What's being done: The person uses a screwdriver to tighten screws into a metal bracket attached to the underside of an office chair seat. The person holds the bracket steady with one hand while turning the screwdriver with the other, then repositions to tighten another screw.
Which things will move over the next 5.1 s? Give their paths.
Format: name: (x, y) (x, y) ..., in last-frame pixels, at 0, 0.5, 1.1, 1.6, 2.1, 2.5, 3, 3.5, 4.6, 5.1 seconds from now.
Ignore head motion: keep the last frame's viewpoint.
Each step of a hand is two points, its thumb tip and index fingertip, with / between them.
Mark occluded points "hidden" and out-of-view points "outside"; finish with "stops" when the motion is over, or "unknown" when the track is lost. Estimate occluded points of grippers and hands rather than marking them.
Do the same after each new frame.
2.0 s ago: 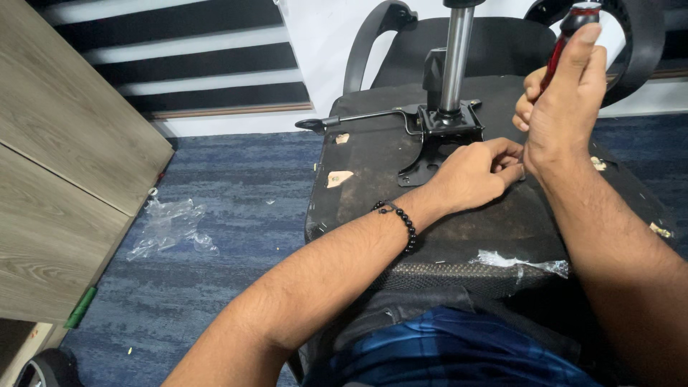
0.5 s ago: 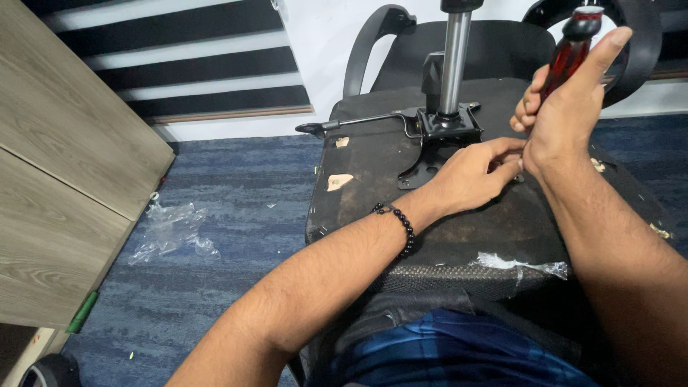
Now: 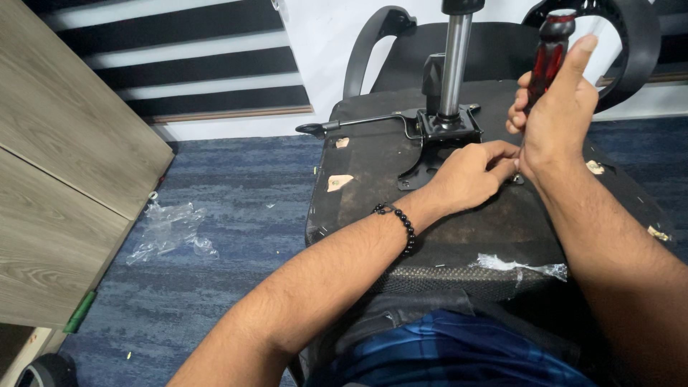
red and black screwdriver: (544, 73) (545, 70) (568, 32) (545, 61) (546, 60) (554, 68) (543, 62) (539, 62) (534, 81) (530, 79)
left hand: (517, 164)/(519, 158) (518, 166)/(520, 158) (516, 163)/(518, 155) (515, 169)/(521, 158) (519, 170)/(523, 156) (516, 170)/(519, 157) (517, 164)/(522, 153) (517, 164)/(512, 171) (518, 167)/(511, 168) (519, 163)/(512, 164)
right hand: (591, 44)/(532, 88) (591, 45)/(533, 81) (562, 46)/(556, 66) (574, 46)/(544, 75) (578, 45)/(545, 73) (609, 46)/(539, 88) (571, 48)/(544, 74) (551, 63)/(532, 89) (572, 60)/(519, 89) (555, 64)/(514, 95)

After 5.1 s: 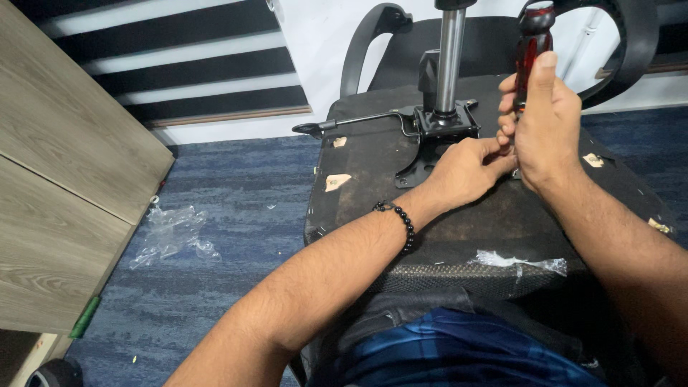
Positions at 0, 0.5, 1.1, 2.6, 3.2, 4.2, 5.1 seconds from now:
red and black screwdriver: (525, 75) (532, 60) (544, 49) (531, 72) (530, 72) (532, 73) (540, 72)
right hand: (549, 59)/(509, 91) (546, 55)/(524, 80) (542, 57)/(539, 74) (562, 54)/(531, 83) (565, 56)/(515, 83) (560, 48)/(537, 73) (584, 47)/(525, 85)

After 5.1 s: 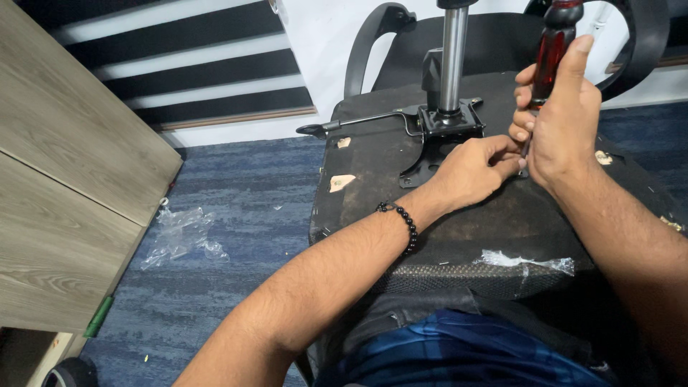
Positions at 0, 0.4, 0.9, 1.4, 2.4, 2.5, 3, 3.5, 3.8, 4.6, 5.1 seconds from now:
red and black screwdriver: (545, 71) (543, 73) (542, 72) (545, 64) (539, 72) (533, 68) (535, 71) (539, 73) (551, 54) (553, 44) (539, 54)
right hand: (590, 45)/(530, 84) (586, 46)/(528, 85) (586, 53)/(526, 96) (574, 53)/(553, 76) (583, 46)/(527, 78) (551, 52)/(541, 71) (567, 49)/(521, 76) (580, 50)/(524, 84) (538, 57)/(546, 67) (551, 53)/(547, 72) (531, 69)/(520, 93)

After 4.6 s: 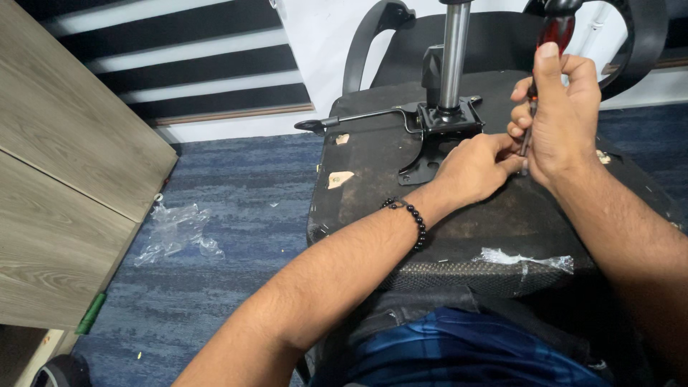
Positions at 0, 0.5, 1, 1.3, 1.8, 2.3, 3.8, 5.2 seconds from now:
red and black screwdriver: (555, 41) (540, 51) (532, 71) (533, 73) (530, 77) (535, 73) (551, 73) (560, 81)
right hand: (553, 50)/(548, 70) (532, 66)/(520, 91) (517, 111)/(526, 110) (522, 110)/(515, 117) (520, 123)/(528, 119) (527, 119)/(526, 121) (530, 113)/(529, 115) (538, 113)/(547, 114)

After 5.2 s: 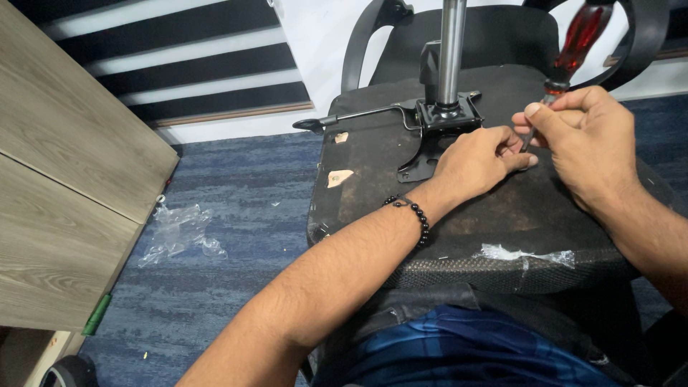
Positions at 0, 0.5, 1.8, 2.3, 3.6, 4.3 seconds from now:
red and black screwdriver: (561, 73) (545, 71) (549, 72) (554, 73) (561, 74) (547, 69)
right hand: (539, 106)/(548, 106) (529, 109)/(521, 113) (531, 110)/(543, 109) (536, 105)/(531, 110) (538, 103)/(543, 100) (532, 109)/(528, 115)

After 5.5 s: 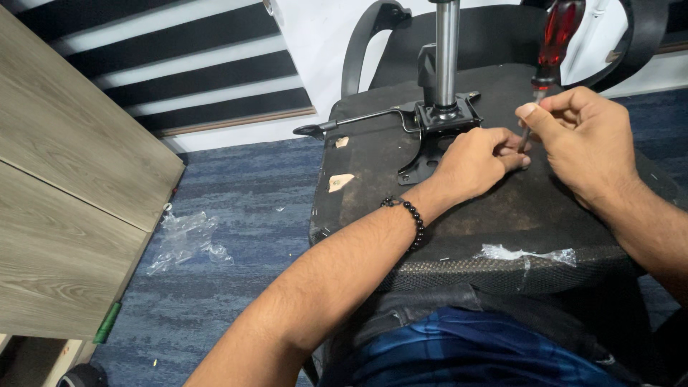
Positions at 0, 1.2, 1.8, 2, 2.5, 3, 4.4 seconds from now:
left hand: (529, 162)/(522, 149) (533, 166)/(509, 158) (521, 164)/(520, 155) (525, 163)/(519, 157) (534, 161)/(508, 154) (524, 163)/(512, 167) (529, 162)/(508, 156)
right hand: (527, 112)/(536, 114) (531, 112)/(535, 110) (534, 105)/(533, 110) (531, 107)/(545, 104) (525, 110)/(533, 110) (526, 109)/(535, 112) (530, 109)/(526, 117)

